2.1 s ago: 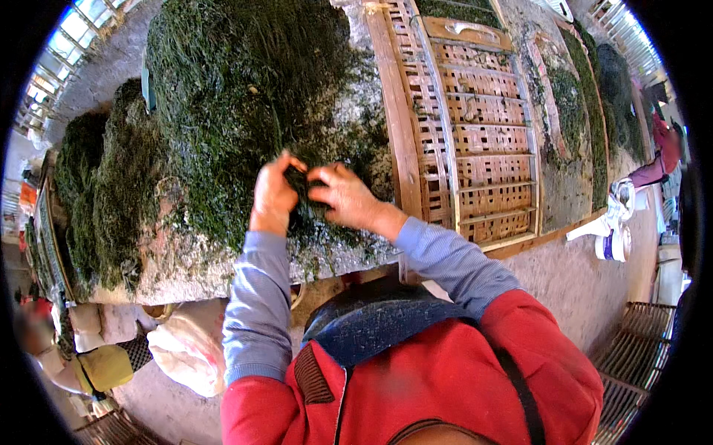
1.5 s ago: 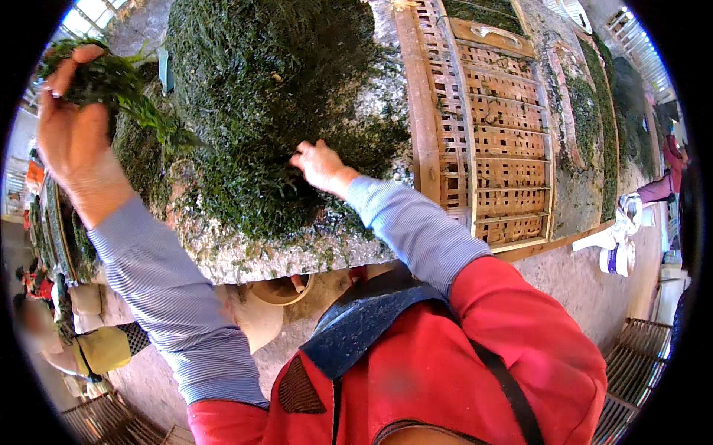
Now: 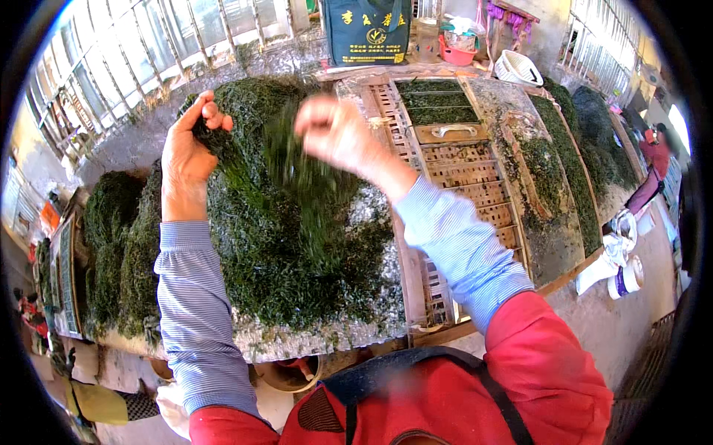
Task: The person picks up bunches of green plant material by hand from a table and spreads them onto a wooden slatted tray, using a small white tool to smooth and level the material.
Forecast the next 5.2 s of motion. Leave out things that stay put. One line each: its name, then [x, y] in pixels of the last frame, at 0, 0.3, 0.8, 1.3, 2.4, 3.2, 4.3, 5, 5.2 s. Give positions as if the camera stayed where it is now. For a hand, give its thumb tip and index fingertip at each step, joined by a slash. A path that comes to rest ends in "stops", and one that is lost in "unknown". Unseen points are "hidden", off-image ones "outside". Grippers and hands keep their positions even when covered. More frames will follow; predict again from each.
bunch of green seaweed strands: [262, 156] [298, 169] [339, 231] [305, 218] [291, 233] [243, 239] [506, 134] [461, 159] [443, 160]
left hand: [204, 95]/[214, 92] [252, 115]/[264, 114] [340, 230]/[346, 233] [296, 176]/[303, 175] [278, 210]/[291, 207] [213, 205]/[224, 217] [488, 139]/[483, 140] [432, 157]/[427, 161] [421, 158]/[419, 158]
right hand: [319, 128]/[314, 123] [325, 139]/[320, 135] [348, 160]/[346, 145] [315, 263]/[327, 270] [288, 195]/[288, 184] [343, 275]/[339, 270] [536, 117]/[531, 116] [493, 144]/[499, 154] [466, 149]/[461, 155]

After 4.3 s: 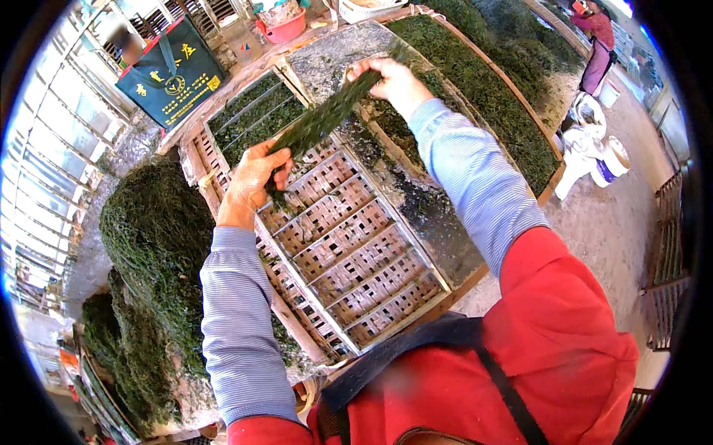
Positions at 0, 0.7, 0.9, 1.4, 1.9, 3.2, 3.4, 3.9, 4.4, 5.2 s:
bunch of green seaweed strands: [325, 117] [290, 163] [269, 177] [297, 158] [310, 152] [281, 164] [278, 166] [283, 169] [274, 173] [294, 161]
left hand: [289, 151]/[287, 153] [262, 189]/[261, 196] [250, 199]/[252, 197] [205, 217]/[202, 205] [275, 203]/[267, 197] [339, 174]/[337, 157] [316, 152]/[315, 144] [343, 173]/[330, 147] [271, 184]/[270, 183] [258, 180]/[261, 172]
right hand: [374, 59]/[365, 62] [316, 137]/[337, 140] [297, 156]/[298, 163] [300, 173]/[301, 163] [424, 99]/[425, 95] [330, 146]/[324, 142] [331, 155]/[331, 153] [405, 129]/[398, 119] [277, 146]/[273, 140] [277, 210]/[270, 208]

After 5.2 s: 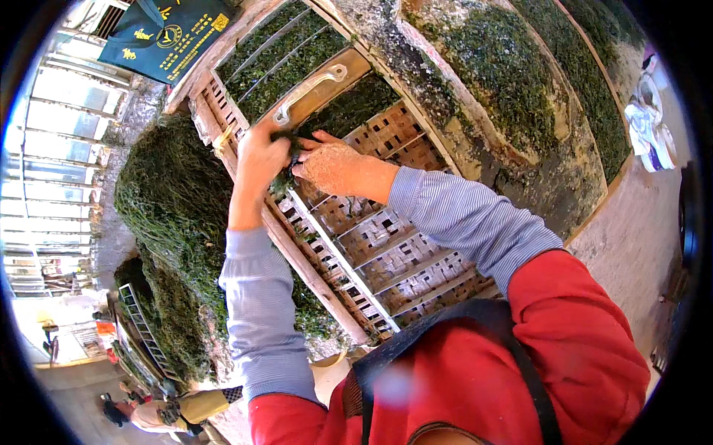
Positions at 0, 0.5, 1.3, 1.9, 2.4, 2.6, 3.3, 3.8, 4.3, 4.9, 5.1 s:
left hand: [282, 141]/[285, 131] [284, 166]/[278, 157] [330, 147]/[311, 135] [300, 184]/[272, 162] [287, 158]/[285, 149] [259, 126]/[265, 117] [321, 155]/[335, 129] [330, 126]/[330, 119] [328, 135]/[324, 125] [284, 155]/[288, 152] [264, 166]/[253, 151]
right hand: [310, 177]/[300, 173] [314, 173]/[312, 170] [349, 123]/[370, 111] [306, 151]/[310, 141] [369, 114]/[368, 108] [492, 66]/[490, 58] [388, 110]/[382, 107] [384, 122]/[374, 113] [390, 101]/[371, 90] [310, 148]/[313, 134] [299, 159]/[300, 146]

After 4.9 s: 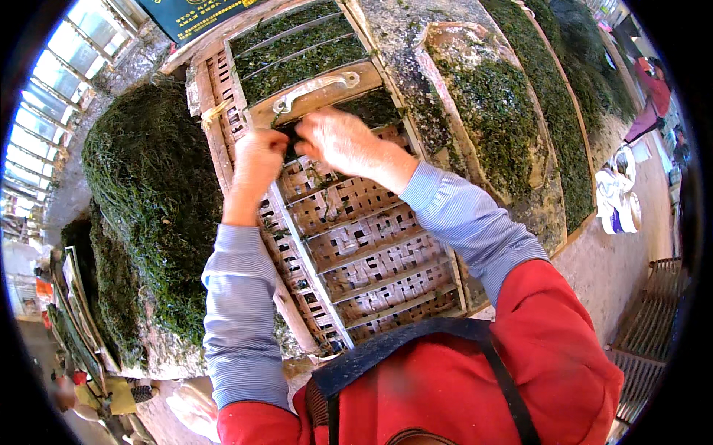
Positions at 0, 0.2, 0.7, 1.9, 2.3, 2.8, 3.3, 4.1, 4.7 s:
bunch of green seaweed strands: [340, 118] [339, 119] [318, 135] stops
wooden press board with white handle: [316, 93] [316, 93] [316, 93] [316, 97] [306, 137] [257, 194] stops
bunch of green seaweed strands: hidden hidden hidden hidden hidden hidden [222, 302] [164, 298] [103, 279]
left hand: [273, 145]/[277, 143] [252, 149]/[245, 131] [269, 166]/[267, 163] [242, 131]/[238, 126] [327, 153]/[298, 113] [299, 206]/[278, 179] [222, 330]/[210, 318] [162, 321]/[158, 311] [185, 308]/[187, 289]
right hand: [304, 144]/[310, 131] [289, 152]/[294, 140] [321, 144]/[332, 143] [317, 96]/[322, 95] [327, 134]/[317, 107] [318, 132]/[305, 103] [227, 306]/[212, 289] [149, 276]/[143, 262] [34, 260]/[32, 252]

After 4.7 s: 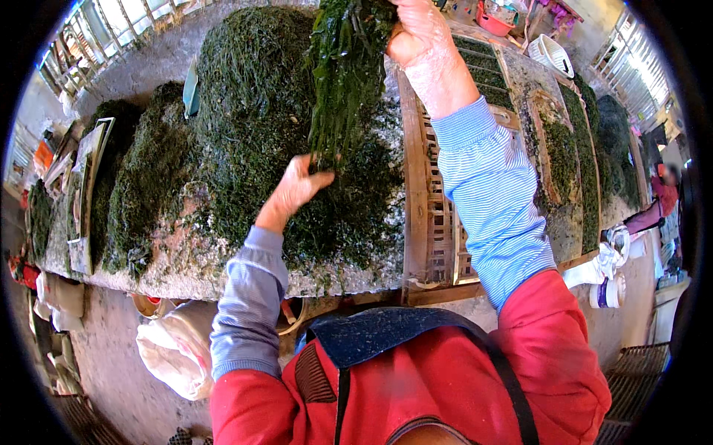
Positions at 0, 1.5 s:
bunch of green seaweed strands: [345, 72] [283, 131]
left hand: [332, 179]/[339, 165] [220, 40]/[239, 38]
right hand: outside [321, 202]/[323, 204]

